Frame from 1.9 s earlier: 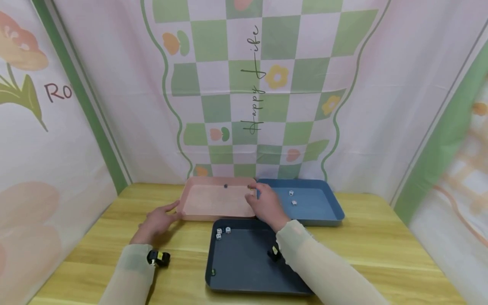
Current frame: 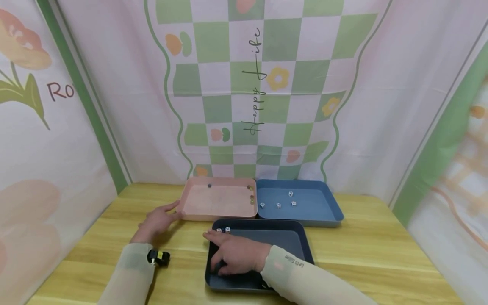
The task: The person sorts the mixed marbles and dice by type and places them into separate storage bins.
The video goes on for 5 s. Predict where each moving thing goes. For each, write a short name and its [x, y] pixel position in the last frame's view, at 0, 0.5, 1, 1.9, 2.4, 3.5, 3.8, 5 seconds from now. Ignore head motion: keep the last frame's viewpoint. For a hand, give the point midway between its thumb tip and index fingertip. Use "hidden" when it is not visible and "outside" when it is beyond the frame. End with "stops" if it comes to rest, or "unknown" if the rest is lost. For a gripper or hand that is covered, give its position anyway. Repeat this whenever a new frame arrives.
green glass marble: [216, 271] [220, 263] [220, 263] [221, 225] [245, 196] [252, 201] stops
right hand: [226, 273] [229, 265] [229, 266] [229, 225] [253, 194] [263, 185] [264, 188] [239, 232]

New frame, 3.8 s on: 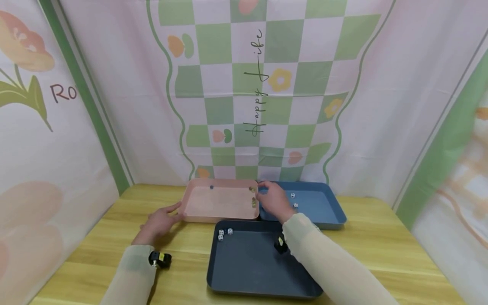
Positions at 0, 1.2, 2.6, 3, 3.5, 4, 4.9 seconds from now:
white die: [230, 231] [230, 231] [235, 237] [234, 240] [235, 239] [234, 228] [278, 177]
right hand: [266, 189] [241, 233] [243, 238] [243, 240] [243, 240] [243, 229] [288, 175]

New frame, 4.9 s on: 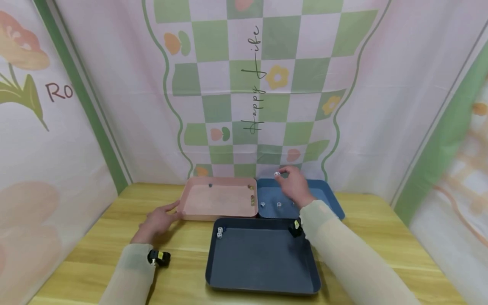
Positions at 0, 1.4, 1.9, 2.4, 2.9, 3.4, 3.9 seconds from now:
white die: [277, 175] [296, 196] stops
right hand: [286, 173] [299, 173] [288, 176] [246, 206] [233, 234] stops

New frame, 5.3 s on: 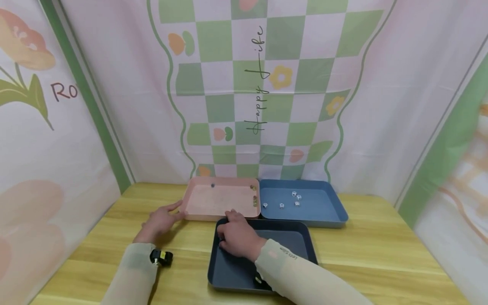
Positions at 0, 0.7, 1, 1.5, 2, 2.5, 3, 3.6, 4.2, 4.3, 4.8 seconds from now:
dark blue glass marble: hidden hidden hidden [219, 226] [233, 204] [255, 192] [251, 202] stops
right hand: [232, 243] [229, 245] [228, 244] [229, 230] [242, 207] [263, 190] [264, 188] [266, 189] [261, 191] [260, 192] [238, 216]

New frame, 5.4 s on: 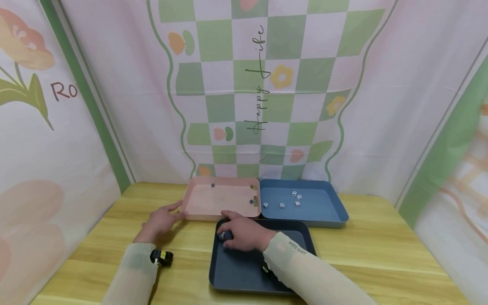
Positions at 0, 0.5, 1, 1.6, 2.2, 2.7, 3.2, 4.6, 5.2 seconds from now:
white die: [221, 236] [221, 236] [222, 237] [225, 239] [229, 241] [227, 242] [228, 221] [296, 178] [280, 196]
right hand: [231, 240] [235, 240] [236, 236] [237, 237] [239, 238] [237, 243] [239, 223] [305, 174] [306, 174]

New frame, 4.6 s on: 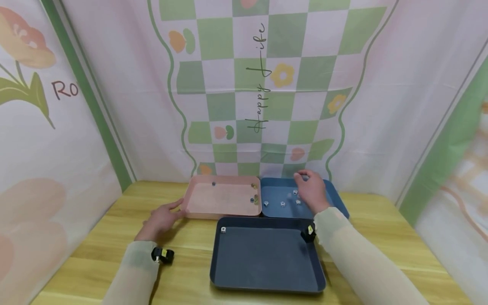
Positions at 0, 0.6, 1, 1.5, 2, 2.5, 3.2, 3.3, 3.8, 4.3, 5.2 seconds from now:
white die: [297, 177] [280, 195] stops
white die: [223, 230] [223, 230] [223, 230] [223, 230] [223, 230] [223, 230] [223, 232] [224, 232] [228, 235] [231, 238] [231, 223]
right hand: [306, 172] [307, 173] [300, 176] [248, 215] [234, 232] [234, 236] [237, 236] [237, 235] [238, 237] [240, 239] [241, 223]

